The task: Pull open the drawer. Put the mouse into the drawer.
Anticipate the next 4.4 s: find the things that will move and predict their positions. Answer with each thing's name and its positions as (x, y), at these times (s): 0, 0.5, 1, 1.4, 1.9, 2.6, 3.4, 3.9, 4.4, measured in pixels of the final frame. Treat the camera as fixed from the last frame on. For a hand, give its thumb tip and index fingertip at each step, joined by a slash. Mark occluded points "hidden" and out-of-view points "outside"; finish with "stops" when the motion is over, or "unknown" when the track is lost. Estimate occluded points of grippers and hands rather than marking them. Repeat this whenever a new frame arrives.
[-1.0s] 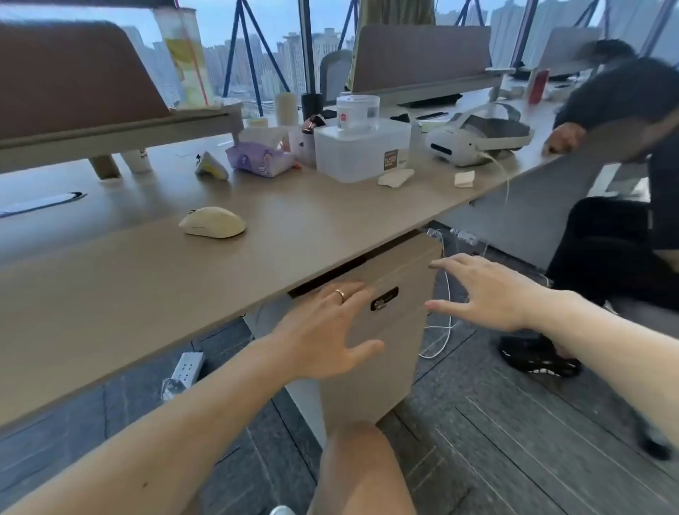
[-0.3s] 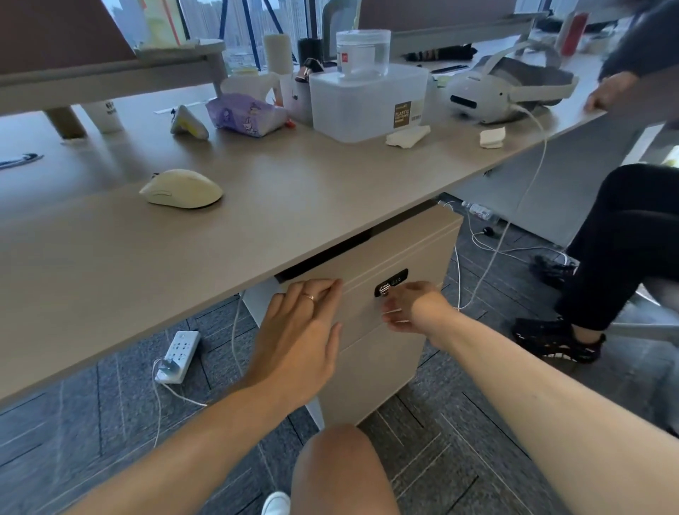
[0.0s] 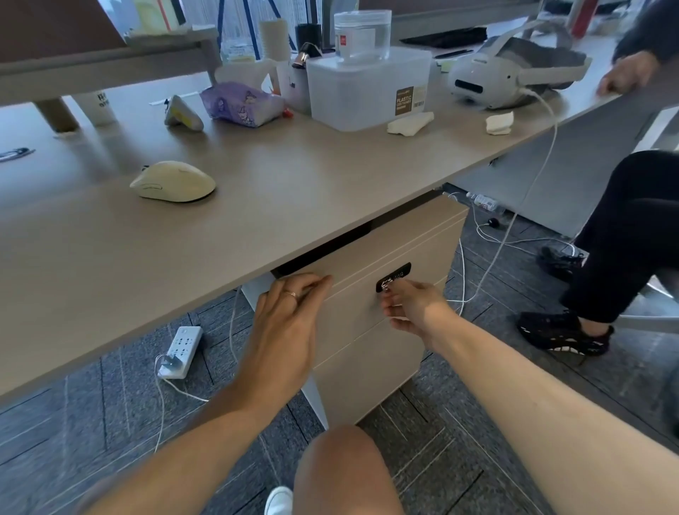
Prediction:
beige wooden drawer with black lock: (382, 291) (405, 312) (469, 374) (503, 406) (506, 409) (473, 361) stops
cream computer mouse: (174, 182) (174, 182) (174, 182) (174, 182) (174, 182) (174, 182) (153, 178) (166, 187) (263, 188)
left hand: (304, 315)/(327, 278) (293, 319)/(325, 277) (316, 326)/(328, 281) (365, 351)/(331, 279) (372, 356)/(330, 278) (378, 265)/(347, 178) (108, 251)/(102, 213) (112, 249)/(104, 211) (105, 248)/(94, 211)
right hand: (389, 284)/(384, 293) (419, 308)/(416, 319) (507, 381)/(502, 406) (565, 435)/(568, 467) (583, 454)/(574, 471) (570, 339)/(590, 340) (130, 205)/(132, 154) (158, 200)/(141, 185) (250, 203)/(236, 182)

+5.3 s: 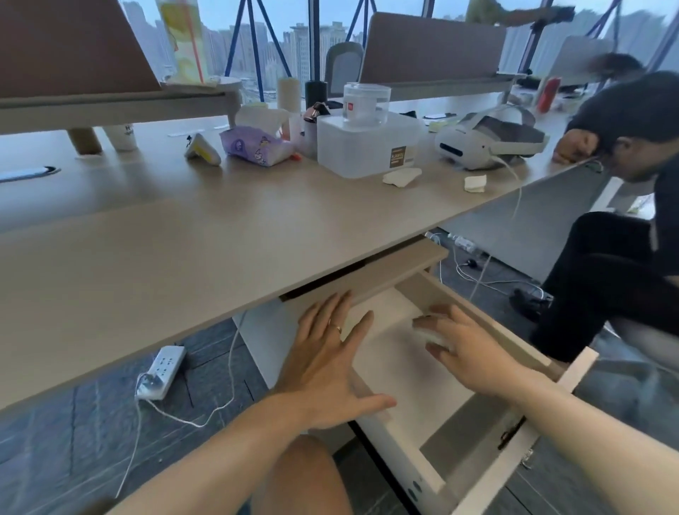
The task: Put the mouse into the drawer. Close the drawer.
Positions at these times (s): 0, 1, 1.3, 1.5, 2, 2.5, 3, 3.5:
beige wooden drawer with black lock: (504, 437) (504, 437) (504, 437) (504, 437) (480, 452) (432, 385) (377, 328) (365, 316)
cream computer mouse: (435, 333) (421, 352) (422, 351) (423, 354) (423, 354) (423, 354) hidden hidden
left hand: (397, 398)/(372, 306) (394, 396)/(369, 316) (395, 396)/(369, 319) (396, 395)/(370, 314) (408, 392)/(358, 294) (395, 400)/(355, 293) (327, 347)/(347, 302) (304, 344)/(346, 307)
right hand: (430, 348)/(413, 323) (430, 375)/(403, 336) (422, 370)/(411, 324) (447, 353)/(451, 307) (487, 371)/(550, 335) (462, 347)/(452, 332) (398, 308)/(395, 296) (383, 296)/(374, 292)

